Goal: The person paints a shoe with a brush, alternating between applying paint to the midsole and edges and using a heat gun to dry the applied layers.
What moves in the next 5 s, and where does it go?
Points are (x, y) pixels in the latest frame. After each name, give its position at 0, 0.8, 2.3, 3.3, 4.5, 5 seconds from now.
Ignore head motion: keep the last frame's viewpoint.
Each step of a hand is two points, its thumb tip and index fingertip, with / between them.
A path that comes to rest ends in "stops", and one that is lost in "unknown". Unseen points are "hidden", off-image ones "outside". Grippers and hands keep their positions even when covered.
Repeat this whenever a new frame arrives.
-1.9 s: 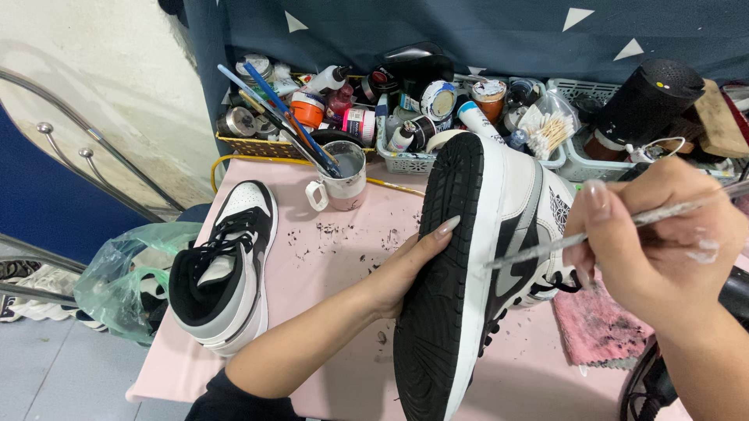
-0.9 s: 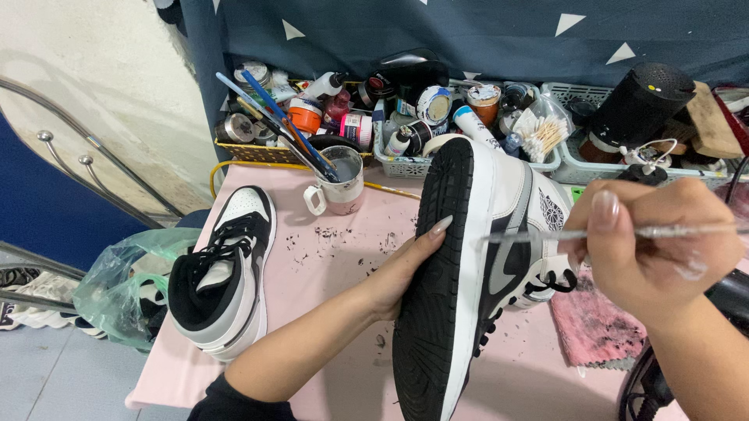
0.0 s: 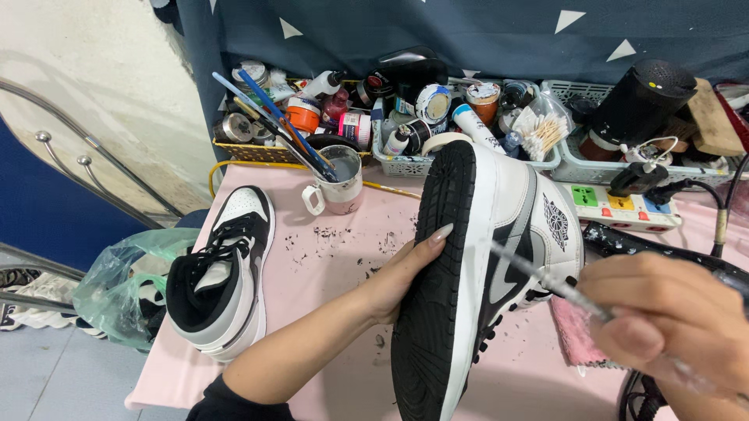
black, white and grey high-top sneaker: (477, 267) (481, 286) (474, 295) stops
thin paint-covered paintbrush: (603, 313) (631, 308) (582, 326) (588, 331) (595, 325) (601, 319)
left hand: (441, 233)/(469, 232) (449, 250)/(467, 257) (453, 269)/(468, 268) (455, 274)/(469, 271) stops
right hand: (609, 279)/(607, 307) (643, 297)/(637, 307) (595, 338)/(590, 314) (612, 347)/(604, 324) (608, 334)/(618, 321) (614, 343)/(631, 338)

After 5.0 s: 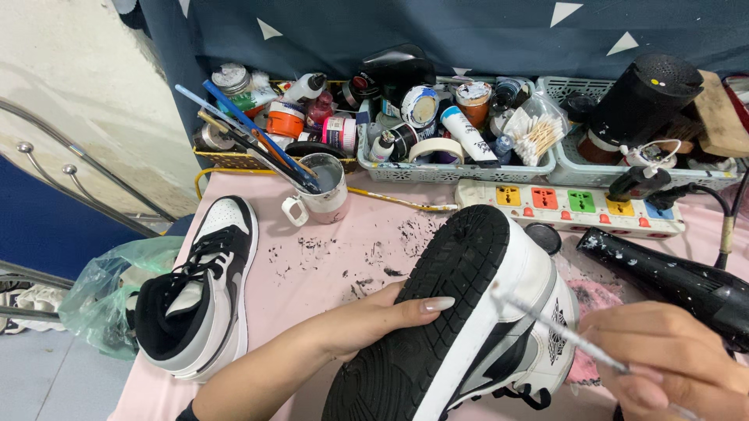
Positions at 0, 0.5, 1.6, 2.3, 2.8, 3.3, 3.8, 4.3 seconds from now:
black, white and grey high-top sneaker: (462, 326) (463, 315) (449, 293) (447, 291) (434, 260) (436, 267) (433, 265) (446, 276)
thin paint-covered paintbrush: (597, 354) (601, 328) (537, 384) (566, 376) (665, 280) (569, 301) (656, 287) (627, 307)
left hand: (435, 304)/(453, 295) (433, 290)/(456, 293) (426, 251)/(449, 257) (426, 251)/(450, 251) (397, 224)/(426, 226) (400, 230)/(422, 224) (390, 223)/(431, 232) (408, 235)/(435, 223)
right hand: (612, 383)/(630, 377) (624, 340)/(628, 361) (571, 363)/(551, 364) (548, 387)/(561, 401) (687, 253)/(697, 272) (536, 300)/(557, 299) (634, 261)/(641, 288) (673, 275)/(655, 285)

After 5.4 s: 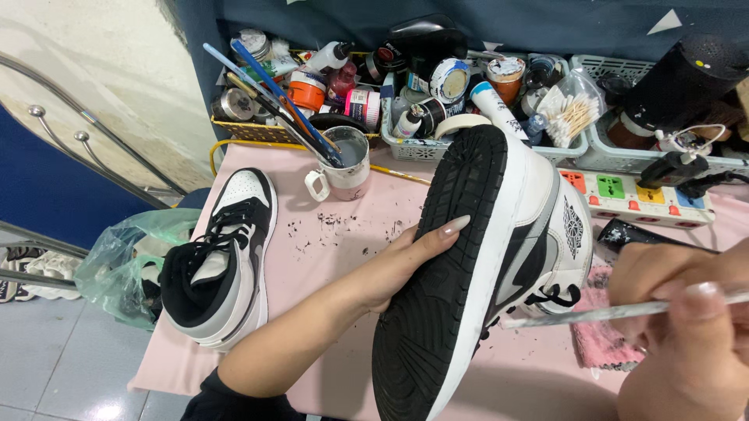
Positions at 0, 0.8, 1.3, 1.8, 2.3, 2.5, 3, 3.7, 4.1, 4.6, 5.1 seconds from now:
thin paint-covered paintbrush: (632, 310) (614, 329) (611, 361) (614, 361) (628, 311) (630, 322) (623, 352) (623, 328) (631, 315) (637, 279) (651, 251)
right hand: (675, 269)/(659, 270) (604, 324)/(607, 326) (602, 362)/(608, 352) (582, 360)/(588, 352) (609, 295)/(613, 304) (630, 306)/(628, 310) (614, 346)/(618, 338) (599, 313)/(600, 320) (607, 302)/(620, 316) (632, 265)/(640, 277) (670, 239)/(691, 230)

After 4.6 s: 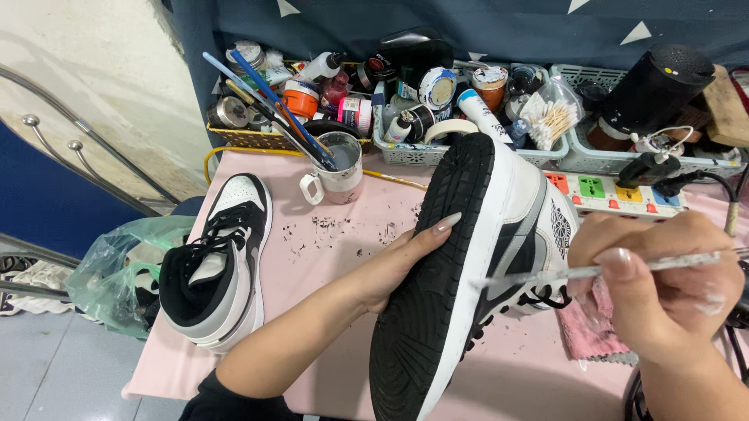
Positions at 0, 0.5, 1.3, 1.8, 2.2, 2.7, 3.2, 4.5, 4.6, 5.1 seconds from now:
thin paint-covered paintbrush: (614, 268) (626, 242) (643, 243) (642, 307) (614, 318) (609, 303) (616, 320) (595, 308) stops
right hand: (609, 256)/(617, 266) (642, 231)/(660, 223) (654, 240)/(655, 248) (668, 296)/(648, 308) (649, 284)/(671, 304) (623, 258)/(640, 297) (640, 295)/(655, 303) (596, 295)/(622, 292) stops

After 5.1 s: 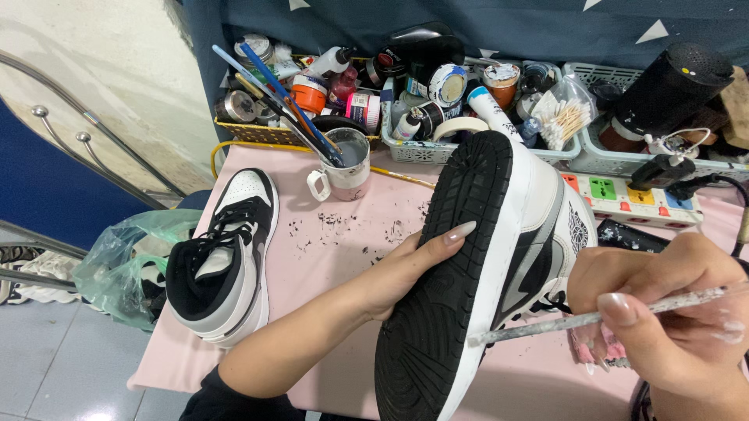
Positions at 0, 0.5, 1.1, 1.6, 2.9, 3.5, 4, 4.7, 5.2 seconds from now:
black, white and grey high-top sneaker: (480, 269) (480, 269) (479, 270) (479, 269) (480, 270) (480, 269) (480, 269) (470, 269) (407, 294)
thin paint-covered paintbrush: (609, 313) (609, 318) (610, 316) (613, 315) (610, 322) (612, 322) (619, 305) outside (575, 333)
left hand: (459, 232)/(483, 232) (460, 233)/(483, 231) (458, 233)/(484, 234) (457, 232)/(484, 232) (458, 233)/(482, 236) (459, 232)/(485, 235) (459, 231)/(485, 235) (434, 219)/(455, 207) (358, 255)/(404, 251)
right hand: (608, 299)/(638, 299) (606, 292)/(638, 295) (608, 289)/(639, 292) (612, 294)/(643, 295) (606, 299)/(641, 303) (610, 298)/(643, 306) (611, 290)/(646, 300) outside (641, 352)/(654, 331)

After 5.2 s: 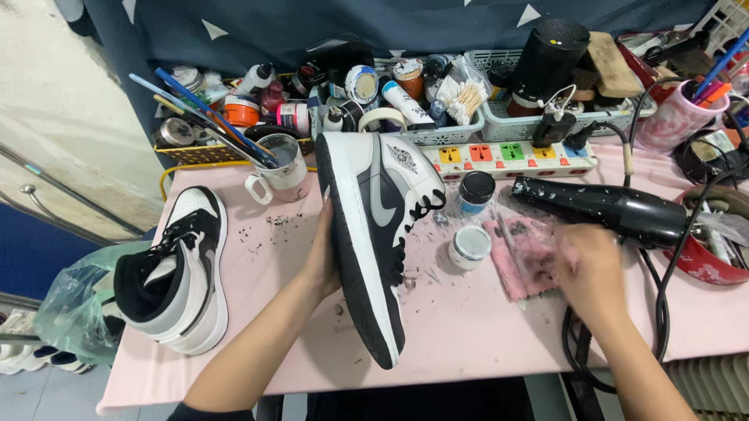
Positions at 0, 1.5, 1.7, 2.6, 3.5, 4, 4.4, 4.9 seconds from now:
black, white and grey high-top sneaker: (372, 234) (397, 251) (397, 250) (397, 249) (402, 240) stops
thin paint-covered paintbrush: (510, 248) (526, 278) (526, 278) (526, 278) hidden hidden hidden hidden
black hair dryer: (620, 212) (598, 143) (581, 150) (574, 149) (594, 252) (600, 230) (584, 189) (594, 238)
left hand: (327, 200)/(368, 204) (365, 223)/(396, 221) stops
right hand: (558, 249)/(563, 230) (579, 242)/(588, 215) (559, 244)/(565, 209) (569, 245)/(570, 219) (611, 309)/(611, 281) (605, 286)/(611, 261) (589, 261)/(598, 237) (610, 283)/(620, 263)

